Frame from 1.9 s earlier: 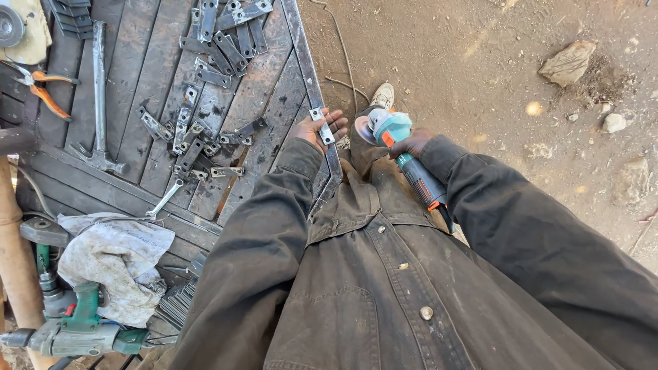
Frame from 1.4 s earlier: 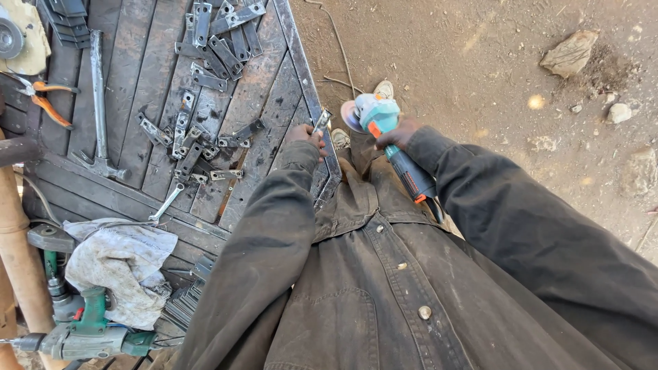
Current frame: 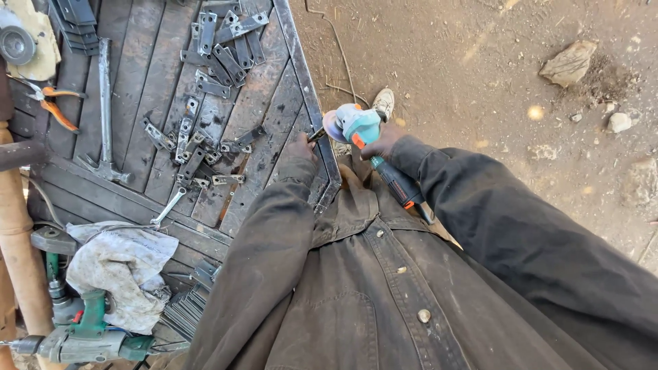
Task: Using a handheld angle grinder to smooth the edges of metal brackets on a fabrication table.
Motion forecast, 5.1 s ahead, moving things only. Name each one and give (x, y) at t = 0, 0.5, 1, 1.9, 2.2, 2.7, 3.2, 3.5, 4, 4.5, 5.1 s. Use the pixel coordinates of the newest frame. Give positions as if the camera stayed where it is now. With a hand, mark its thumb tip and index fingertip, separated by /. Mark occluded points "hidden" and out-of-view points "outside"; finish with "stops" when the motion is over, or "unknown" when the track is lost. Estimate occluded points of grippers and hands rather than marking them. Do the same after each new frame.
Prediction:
teal and orange angle grinder: (374, 156) (378, 151) (380, 149) (370, 148) (379, 159) (366, 142) (377, 153) (373, 152) (377, 144) (372, 147) (371, 147)
left hand: (316, 146)/(310, 147) (314, 146)/(309, 145) (310, 150)/(308, 144) (312, 139)/(308, 137) (310, 141)/(307, 139) (310, 140)/(309, 140) (312, 140)/(307, 139) (311, 146)/(307, 144) (302, 137)/(297, 140) (309, 142)/(307, 141) (314, 143)/(309, 141)
right hand: (360, 158)/(369, 144) (360, 159)/(368, 145) (368, 155)/(371, 144) (358, 151)/(369, 137) (369, 170)/(379, 153) (358, 151)/(370, 127) (366, 151)/(374, 138) (355, 161)/(362, 149) (363, 154)/(369, 145) (357, 146)/(361, 149) (356, 147)/(361, 143)

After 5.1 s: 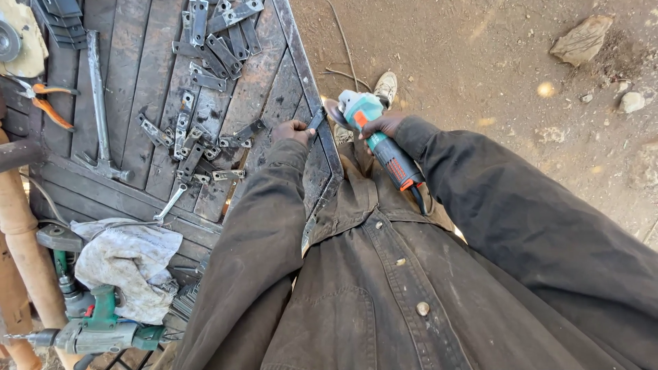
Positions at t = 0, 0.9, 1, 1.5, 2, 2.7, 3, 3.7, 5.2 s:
teal and orange angle grinder: (374, 138) (374, 143) (375, 145) (381, 142) (381, 143) (394, 152) (394, 152) (377, 149) (386, 143)
metal bracket with holes: (317, 120) (312, 116) (312, 117) (321, 123) (320, 122) (203, 12) stops
metal bracket with holes: (250, 129) (250, 129) (250, 129) (250, 129) (250, 129) (252, 127) (265, 116) (323, 124) (324, 126)
left hand: (314, 134)/(309, 132) (307, 130)/(304, 131) (306, 129)/(307, 131) (313, 131)/(311, 133) (314, 134)/(311, 134) (259, 139)/(246, 125) (265, 125)/(265, 130) (320, 127)/(319, 126) (317, 131)/(308, 136)
right hand: (358, 138)/(364, 133) (360, 145)/(370, 129) (361, 145)/(371, 129) (367, 141)/(378, 127) (373, 138)/(382, 123) (382, 152)/(392, 138) (382, 150)/(393, 135) (366, 147)/(376, 133) (375, 144)/(382, 129)

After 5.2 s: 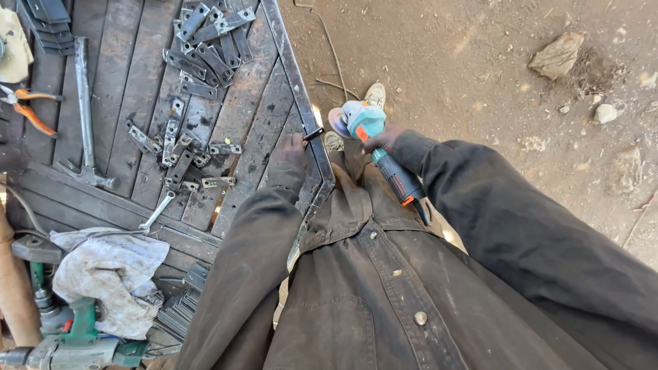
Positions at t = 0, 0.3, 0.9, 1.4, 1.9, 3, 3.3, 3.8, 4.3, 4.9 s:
right hand: (364, 151)/(371, 137) (358, 156)/(361, 148) (354, 155)/(359, 156) (353, 159)/(356, 155) (367, 161)/(370, 151) (358, 166)/(370, 143) (367, 172)/(377, 152) (365, 158)/(372, 143) (363, 155)/(367, 143) (358, 158)/(365, 147)

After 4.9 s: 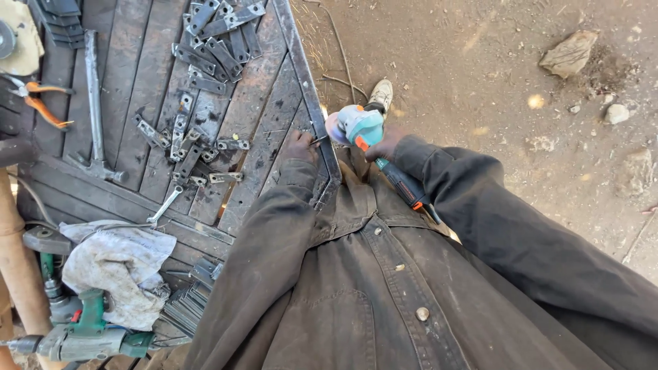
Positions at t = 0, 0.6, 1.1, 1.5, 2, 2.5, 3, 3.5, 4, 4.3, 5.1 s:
teal and orange angle grinder: (375, 156) (380, 153) (381, 152) (387, 152) (394, 158) (401, 154) (379, 151) (378, 161) (375, 154) stops
metal bracket with holes: (319, 140) (317, 136) (318, 140) (323, 140) (319, 138) (318, 132) (318, 125) stops
left hand: (320, 144)/(312, 145) (316, 144)/(309, 144) (316, 142)/(309, 144) (308, 144)/(305, 148) (314, 144)/(309, 144) (325, 137)/(320, 126) (321, 135)/(322, 139) (319, 134)/(320, 141) (322, 132)/(323, 139) (319, 133)/(321, 138) (319, 132)/(310, 135)
right hand: (367, 156)/(373, 145) (369, 148)/(374, 149) (367, 152)/(371, 153) (373, 160)/(379, 150) (385, 158)/(396, 145) (389, 155)/(396, 146) (369, 144)/(377, 134) (368, 163)/(378, 147) (370, 160)/(380, 140) (364, 157)/(373, 138) (362, 154)/(374, 137)

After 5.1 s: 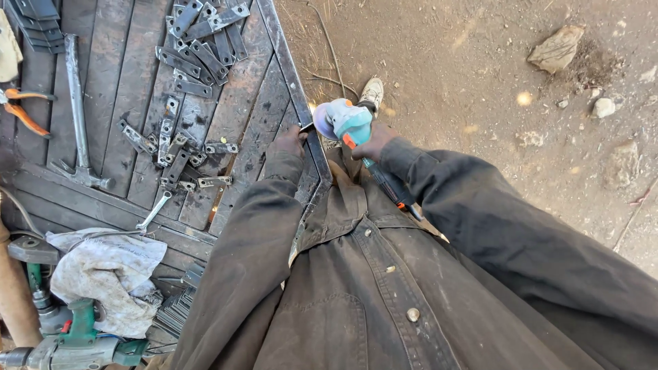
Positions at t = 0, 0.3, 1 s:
teal and orange angle grinder: (362, 152) (372, 144) (366, 148)
right hand: (352, 156)/(363, 138) (360, 146)/(364, 137) (351, 146)/(355, 152)

